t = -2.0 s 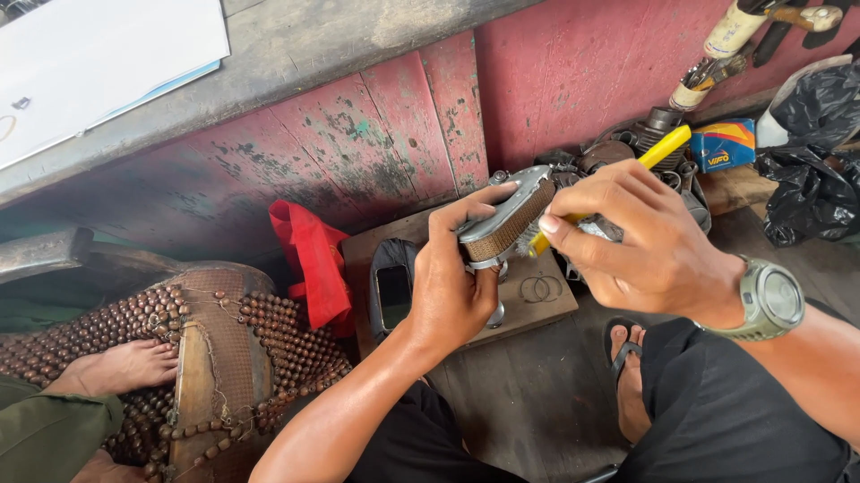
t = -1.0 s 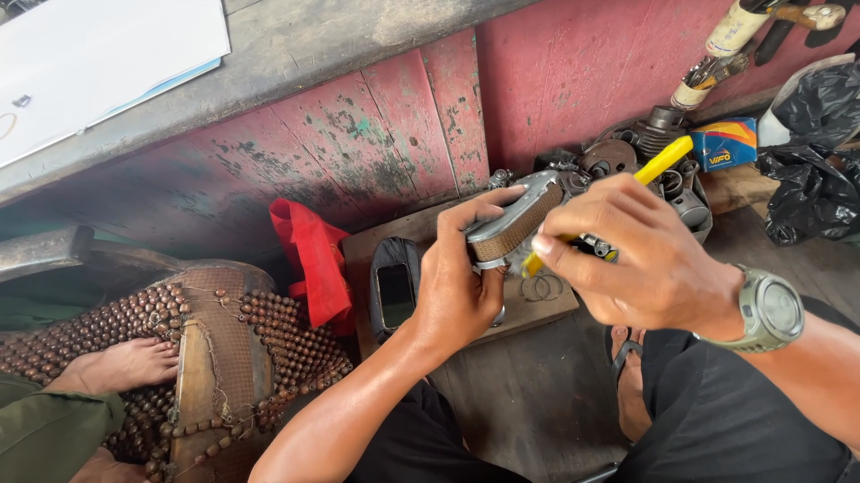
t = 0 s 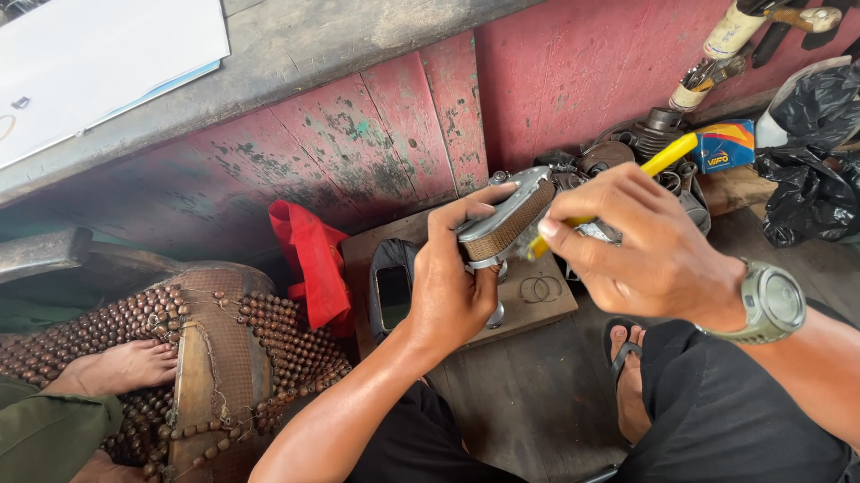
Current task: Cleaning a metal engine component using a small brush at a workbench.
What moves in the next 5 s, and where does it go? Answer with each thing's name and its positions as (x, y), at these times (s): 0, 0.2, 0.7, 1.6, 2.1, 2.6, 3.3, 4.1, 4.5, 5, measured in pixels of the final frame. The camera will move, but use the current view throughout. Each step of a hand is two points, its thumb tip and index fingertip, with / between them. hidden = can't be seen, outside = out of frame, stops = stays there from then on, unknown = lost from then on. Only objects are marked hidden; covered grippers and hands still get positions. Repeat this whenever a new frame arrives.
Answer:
oval metal air filter with brown mesh: (508, 219) (516, 225) (510, 221) (509, 221) (511, 222) (515, 225) (513, 222) (519, 226) (526, 232) (517, 225)
small yellow-handled brush: (610, 196) (603, 214) (606, 202) (605, 197) (615, 191) (608, 202) (606, 198) (607, 215) stops
left hand: (485, 254)/(485, 212) (491, 260)/(494, 215) (490, 255)/(489, 213) (491, 255)/(490, 214) (490, 255)/(490, 215) (495, 258)/(495, 217) (496, 253)/(490, 213) (498, 260)/(498, 219) (499, 273)/(509, 223) (495, 259)/(494, 215)
right hand: (568, 236)/(548, 236) (554, 256)/(538, 251) (563, 243)/(544, 241) (562, 236)/(548, 237) (564, 228)/(554, 226) (563, 245)/(548, 240) (562, 242)/(544, 237) (556, 259)/(541, 252) stops

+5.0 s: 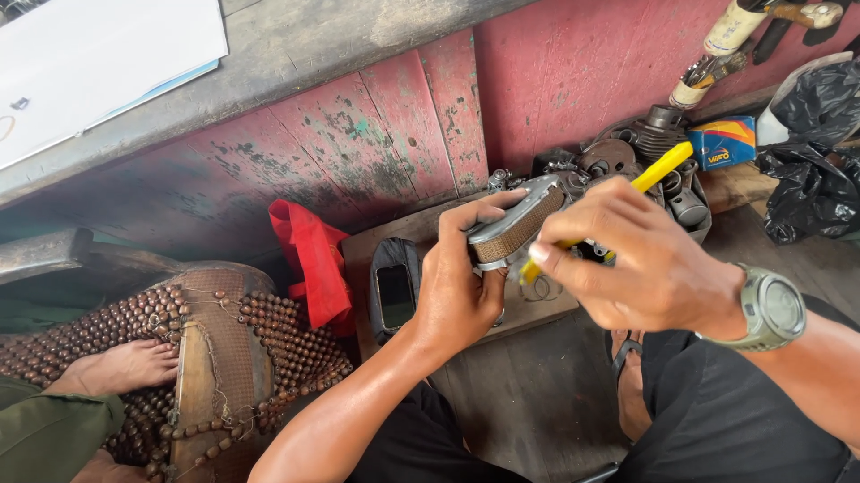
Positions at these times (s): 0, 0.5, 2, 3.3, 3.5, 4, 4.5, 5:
small yellow-handled brush: (606, 212) (615, 195) (605, 218) (604, 225) (613, 202) (615, 207) (610, 218) (610, 224)
right hand: (552, 261)/(537, 254) (567, 233)/(552, 233) (559, 257)/(547, 252) (553, 270)/(539, 261) (561, 243)/(545, 241) (560, 250)/(546, 248) (554, 263)/(540, 258) (555, 268)/(540, 263)

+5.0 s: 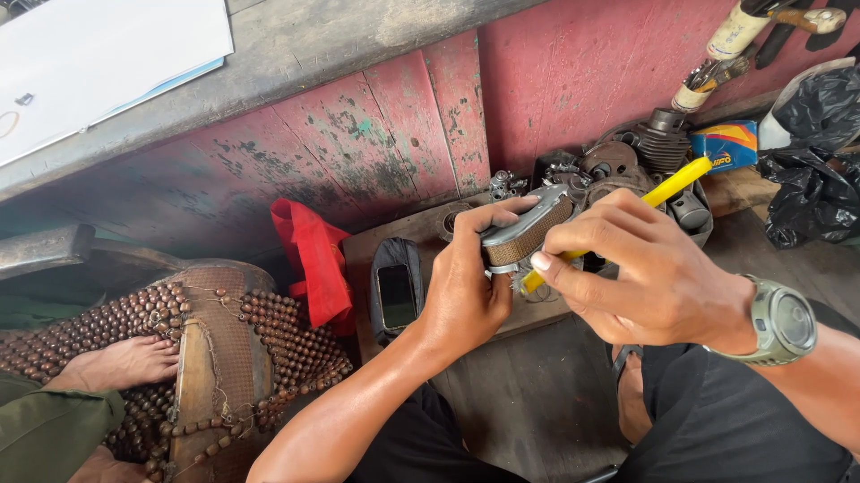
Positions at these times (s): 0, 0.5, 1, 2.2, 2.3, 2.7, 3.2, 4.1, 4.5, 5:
small yellow-handled brush: (614, 225) (621, 211) (626, 201) (621, 202) (619, 207) (617, 208) (612, 219) (608, 227) (615, 219) (610, 230)
right hand: (559, 269)/(544, 264) (564, 255)/(551, 250) (566, 244)/(552, 243) (563, 245)/(549, 241) (564, 249)/(550, 244) (564, 250)/(555, 247) (563, 262)/(549, 259) (558, 269)/(546, 264) (565, 263)/(550, 254) (558, 278)/(542, 266)

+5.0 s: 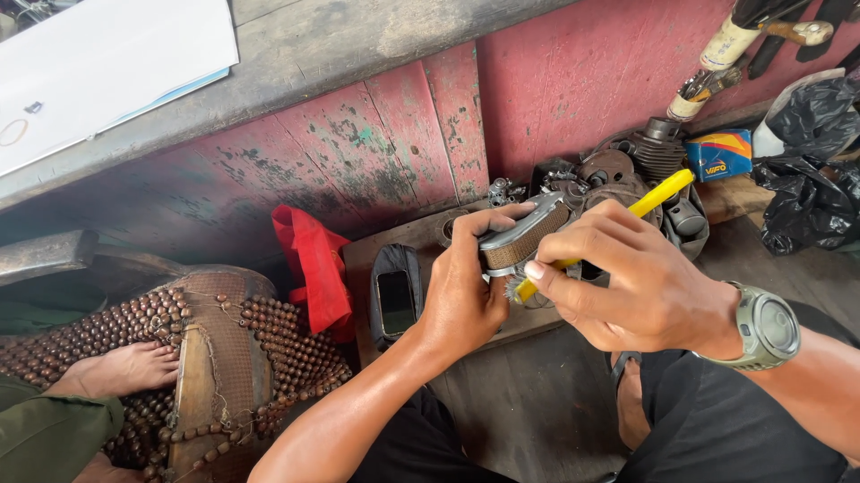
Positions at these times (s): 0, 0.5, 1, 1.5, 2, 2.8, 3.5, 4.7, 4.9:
small yellow-handled brush: (603, 233) (600, 231) (608, 213) (617, 204) (613, 210) (621, 201) (625, 192) (626, 192) (611, 208)
right hand: (554, 281)/(538, 269) (547, 277)/(534, 269) (560, 252)/(549, 251) (568, 242)/(553, 232) (563, 248)/(547, 242) (564, 233)/(558, 227) (567, 223)/(564, 218) (574, 229)/(569, 225) (566, 241)/(558, 237)

